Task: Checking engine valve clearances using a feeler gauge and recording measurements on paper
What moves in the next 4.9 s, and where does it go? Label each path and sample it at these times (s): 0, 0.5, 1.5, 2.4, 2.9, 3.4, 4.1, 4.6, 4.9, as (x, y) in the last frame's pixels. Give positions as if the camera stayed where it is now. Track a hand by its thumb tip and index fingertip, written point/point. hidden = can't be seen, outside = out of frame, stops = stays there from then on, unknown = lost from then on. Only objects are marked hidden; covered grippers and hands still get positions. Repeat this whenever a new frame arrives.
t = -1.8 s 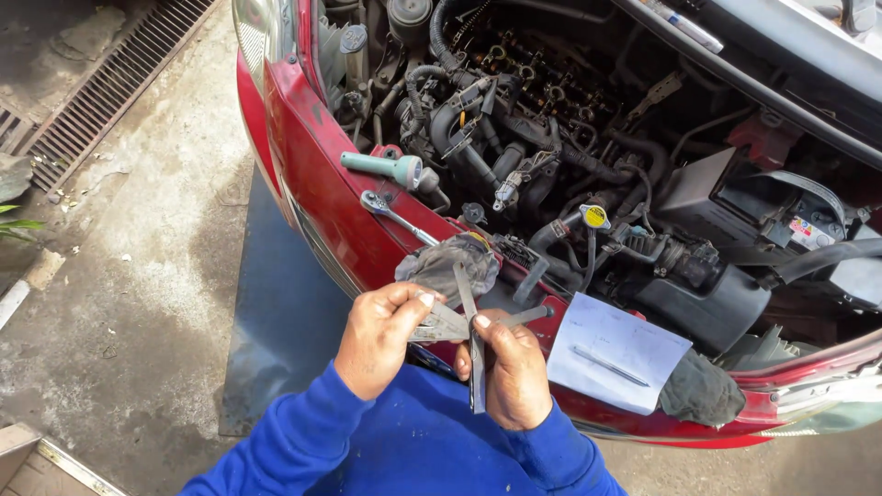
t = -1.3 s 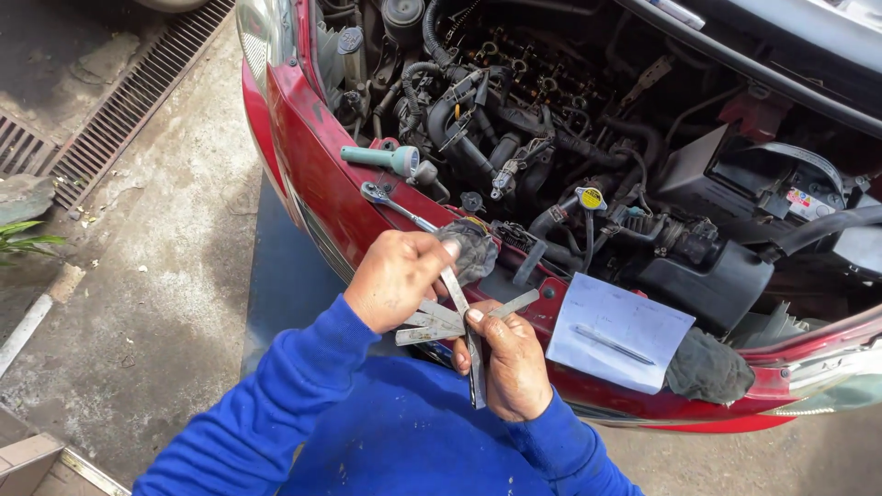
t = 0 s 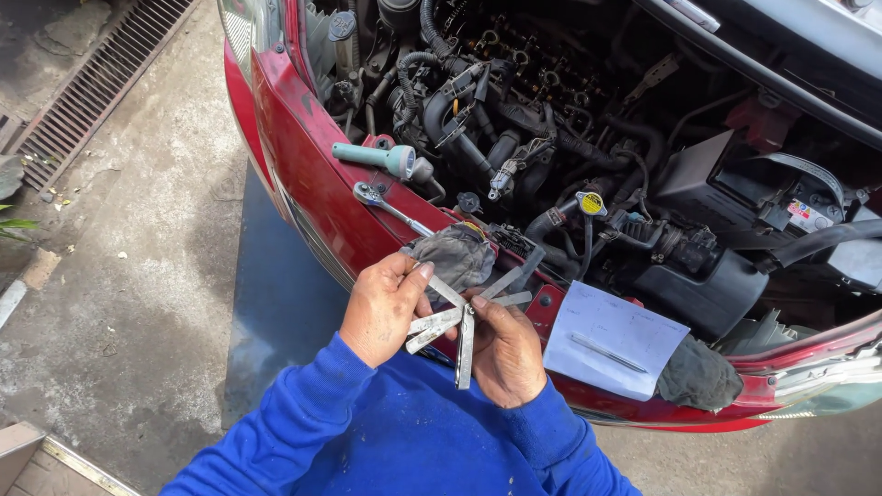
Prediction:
metal feeler gauge set: (464, 316) (465, 309) (475, 286) (450, 215) (527, 106) (550, 106) (542, 103) stops
left hand: (431, 267)/(429, 294) (458, 312)/(453, 322) (460, 243)/(464, 254) (449, 192)/(433, 189) (315, 1)/(300, 4) unknown
right hand: (475, 299)/(461, 298) (466, 300)/(473, 298) (496, 279)/(482, 274) (448, 220)/(465, 201) (524, 107)/(528, 101) (551, 88)/(554, 84) (546, 78)/(547, 78) stops

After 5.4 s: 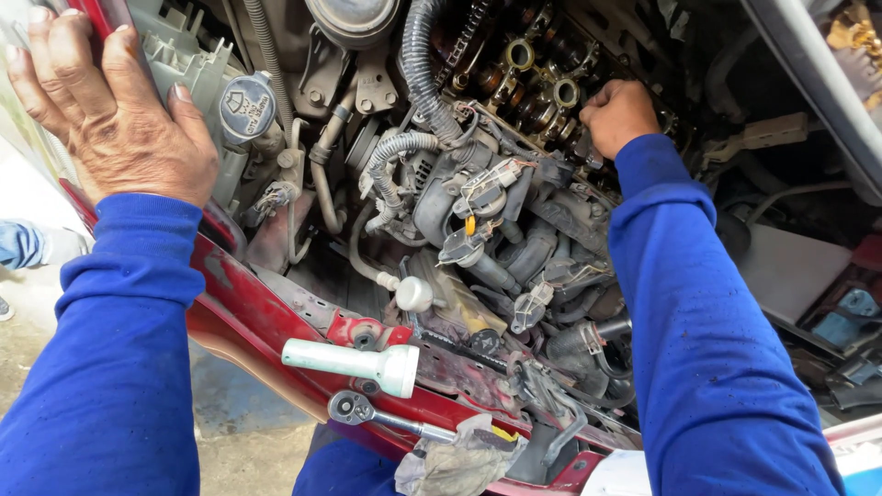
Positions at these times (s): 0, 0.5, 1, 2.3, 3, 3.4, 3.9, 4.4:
metal feeler gauge set: (584, 143) (630, 182) outside outside outside outside outside outside
left hand: (193, 102)/(129, 37) (191, 97)/(138, 34) outside outside outside outside outside outside
right hand: (586, 114)/(588, 115) (626, 187)/(632, 175) outside outside outside outside outside outside

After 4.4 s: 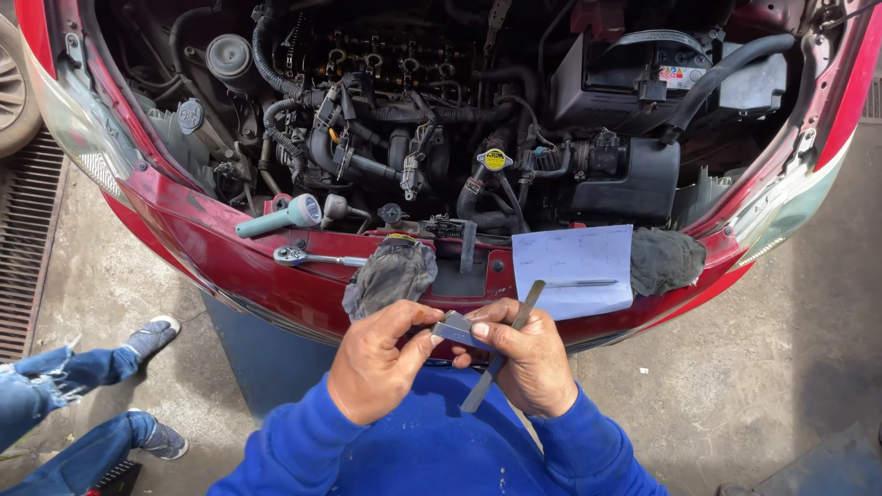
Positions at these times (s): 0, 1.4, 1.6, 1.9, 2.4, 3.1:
metal feeler gauge set: (482, 339) (505, 330) (515, 350) (516, 369) (511, 384) (480, 357)
left hand: (433, 332)/(438, 318) (494, 283)/(494, 295) (510, 298)/(502, 312) (517, 322)/(501, 332) (524, 348)/(503, 357) (461, 320)/(476, 292)

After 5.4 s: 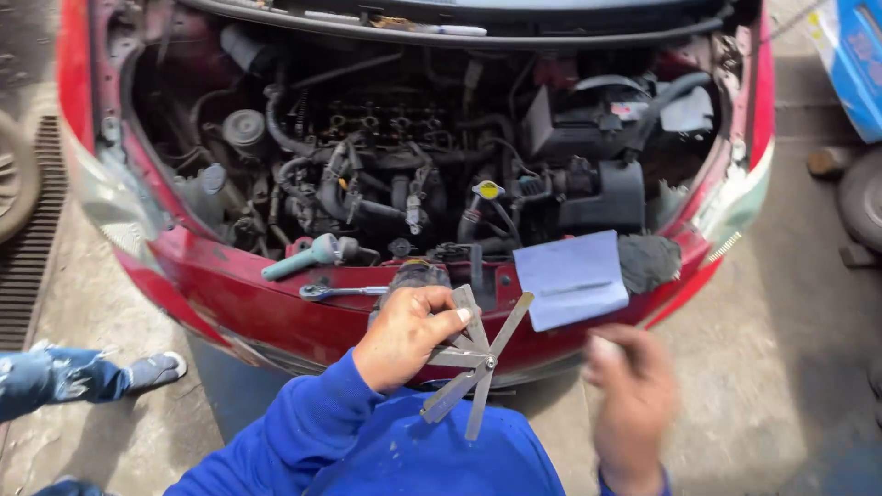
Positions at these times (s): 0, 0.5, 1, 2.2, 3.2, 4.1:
metal feeler gauge set: (482, 361) (504, 375) (511, 350) (501, 337) (481, 374) (491, 380)
left hand: (468, 315)/(467, 333) (496, 329)/(482, 342) (498, 308)/(486, 318) (471, 313)/(462, 314) (446, 367)/(442, 356) (462, 349)/(460, 355)
right hand: (613, 357)/(612, 346) (506, 346)/(503, 358) (513, 325)/(508, 321) (500, 309)/(501, 307) (476, 337)/(478, 352) (480, 365)/(464, 352)

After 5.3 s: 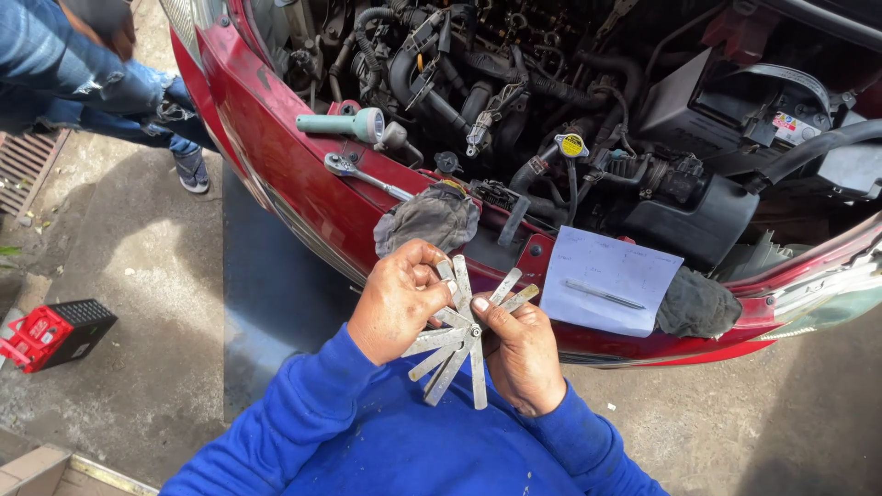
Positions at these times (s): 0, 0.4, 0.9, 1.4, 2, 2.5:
metal feeler gauge set: (469, 331) (465, 306) (451, 287) (436, 217) (418, 169) (518, 35)
left hand: (448, 292)/(448, 276) (450, 270)/(431, 291) (447, 231)/(441, 247) (432, 194)/(419, 211) (410, 114)/(396, 139) (284, 15)/outside
right hand: (477, 301)/(464, 299) (475, 273)/(468, 267) (489, 255)/(487, 260) (422, 223)/(442, 191) (411, 192)/(427, 142) (513, 42)/(516, 35)

